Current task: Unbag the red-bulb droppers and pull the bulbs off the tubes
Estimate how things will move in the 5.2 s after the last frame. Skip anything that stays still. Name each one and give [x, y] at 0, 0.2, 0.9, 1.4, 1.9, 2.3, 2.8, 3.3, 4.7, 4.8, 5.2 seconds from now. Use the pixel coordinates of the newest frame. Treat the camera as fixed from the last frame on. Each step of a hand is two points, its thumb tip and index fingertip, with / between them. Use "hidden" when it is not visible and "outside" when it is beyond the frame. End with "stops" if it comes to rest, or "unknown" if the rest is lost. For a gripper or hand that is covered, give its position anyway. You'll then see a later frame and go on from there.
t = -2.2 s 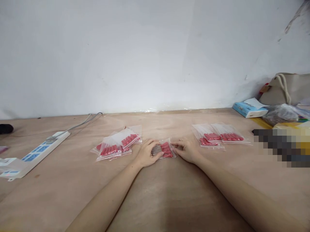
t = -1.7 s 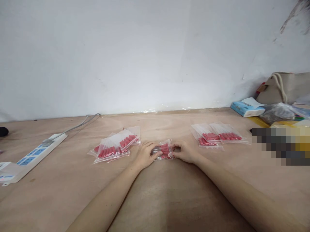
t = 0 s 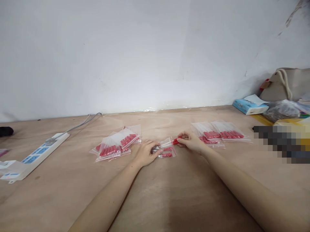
red-bulb dropper: [172, 142] [175, 141] [183, 132] stops
red-bulb dropper: hidden [171, 145] [171, 145] [171, 145] [172, 145] [177, 134] stops
pair of red-bulb droppers: hidden hidden hidden hidden hidden hidden [167, 152] [166, 152] [186, 136] [186, 134] [186, 133]
right hand: [175, 140]/[179, 137] [177, 139]/[180, 137] [185, 134]/[181, 134] [182, 142]/[179, 140] [177, 144]/[177, 143] [171, 151]/[168, 148] [170, 155]/[170, 155] [167, 149]/[165, 151] [184, 139]/[183, 137] [185, 138]/[185, 136] [173, 154]/[173, 152]

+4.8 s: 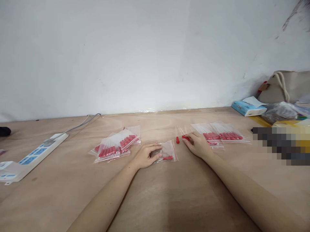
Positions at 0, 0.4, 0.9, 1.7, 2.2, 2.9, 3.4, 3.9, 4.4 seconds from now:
clear zip bag: [165, 151] [164, 151] [163, 151] [164, 146] [157, 142] [146, 133] stops
clear zip bag: [208, 132] [208, 132] [208, 132] [208, 132] [208, 132] [208, 132] [208, 131] [210, 123] [164, 155]
red-bulb dropper: [165, 158] [165, 158] [164, 156] [185, 128] [184, 136] hidden hidden hidden hidden
left hand: [161, 155]/[164, 147] [161, 154]/[163, 146] [163, 157]/[163, 145] [162, 154]/[161, 143] [151, 146]/[154, 139] [155, 141]/[153, 135] [154, 143]/[154, 137] [156, 143]/[156, 136] [159, 144]/[160, 139]
right hand: [185, 139]/[184, 138] [172, 155]/[173, 153] [171, 155]/[169, 154] [192, 131]/[191, 128] [183, 141]/[182, 135] [186, 136]/[183, 136] [202, 138]/[205, 130] [212, 115]/[213, 116] [171, 146]/[173, 145]

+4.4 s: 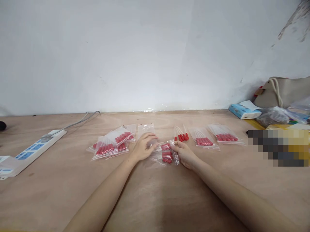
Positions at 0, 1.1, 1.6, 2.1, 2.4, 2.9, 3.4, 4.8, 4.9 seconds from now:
clear zip bag: [162, 153] [161, 161] [157, 159] [158, 161] [157, 156] [159, 157] [158, 157] [161, 157] [161, 157]
pair of red-bulb droppers: hidden hidden hidden hidden hidden hidden [158, 153] [187, 123] [180, 129]
left hand: [157, 143]/[158, 139] [164, 151]/[169, 153] [161, 146]/[164, 148] [163, 154]/[166, 156] [156, 147]/[164, 150] [161, 161]/[163, 145] stops
right hand: [168, 145]/[170, 144] [165, 156]/[168, 145] [169, 154]/[167, 155] [170, 155]/[167, 159] [169, 160]/[168, 162] [166, 157]/[161, 152] [164, 157]/[163, 153] [192, 126]/[193, 123] [186, 131]/[183, 129]

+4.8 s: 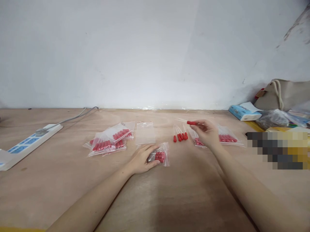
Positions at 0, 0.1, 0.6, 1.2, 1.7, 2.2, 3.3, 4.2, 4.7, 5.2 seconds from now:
clear zip bag: [159, 155] [159, 155] [159, 155] [159, 155] [159, 154] [159, 154] [159, 154] [161, 158] [161, 156] [150, 163]
pair of red-bulb droppers: [187, 122] [180, 128] [173, 133] [172, 133] [172, 133] [172, 133] hidden hidden hidden hidden
pair of red-bulb droppers: hidden hidden hidden [158, 155] [160, 155] [185, 128] [176, 133] hidden hidden hidden
red-bulb dropper: hidden hidden hidden hidden hidden [158, 158] [158, 158] [175, 140] [183, 128] [181, 134]
left hand: [160, 162]/[161, 146] [160, 162]/[161, 146] [160, 162]/[161, 147] [160, 161]/[161, 146] [159, 161]/[160, 146] [160, 161]/[160, 146] [159, 161]/[160, 147] [160, 169]/[164, 151] [150, 159]/[158, 149] [151, 157]/[149, 154]
right hand: [193, 126]/[193, 123] [185, 130]/[183, 128] [176, 138]/[173, 138] [164, 157]/[162, 153] [163, 158]/[162, 155] [193, 126]/[191, 124] [175, 143]/[175, 144] [183, 136]/[183, 136] [187, 130]/[186, 129] [181, 138]/[179, 134]

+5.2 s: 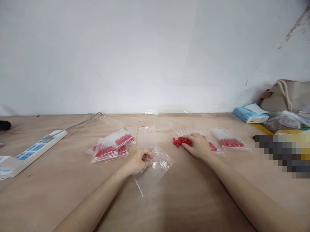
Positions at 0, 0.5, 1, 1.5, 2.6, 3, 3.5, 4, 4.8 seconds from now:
clear zip bag: [153, 170] [147, 141] [141, 135] stops
clear zip bag: [212, 144] [212, 144] [212, 144] [212, 144] [211, 137] [162, 161] [163, 164] [162, 169] [160, 167]
left hand: [154, 163]/[152, 160] [144, 140]/[145, 133] [161, 147]/[160, 141] [155, 148]/[151, 140] [147, 150]/[144, 142] [145, 150]/[147, 144] [163, 162]/[167, 152] [167, 165]/[173, 165] [161, 163]/[169, 163]
right hand: [184, 142]/[182, 138] [182, 139]/[183, 139] [181, 143]/[182, 138] [186, 142]/[189, 139] [227, 137]/[225, 138] [174, 153]/[171, 156] [172, 165]/[171, 158] [169, 172]/[172, 160] [171, 167]/[168, 168]

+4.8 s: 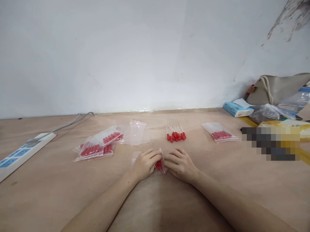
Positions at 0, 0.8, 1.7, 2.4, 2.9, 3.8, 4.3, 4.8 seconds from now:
clear zip bag: [155, 163] [155, 166] [156, 164] [158, 162] [159, 161] stops
pair of red-bulb droppers: hidden hidden [159, 159] [165, 153] [197, 121] [186, 133] stops
left hand: [157, 159]/[164, 158] [159, 161]/[163, 164] [155, 172]/[155, 151] [158, 168]/[159, 152] [158, 166]/[158, 151] [157, 166]/[161, 153] [157, 160]/[160, 151] [159, 162]/[161, 152]
right hand: [166, 162]/[163, 164] [168, 162]/[163, 169] [164, 167]/[162, 161] [168, 156]/[164, 154] [203, 124]/[202, 121] [187, 138]/[186, 133] [168, 165]/[168, 159] [174, 165]/[170, 159]

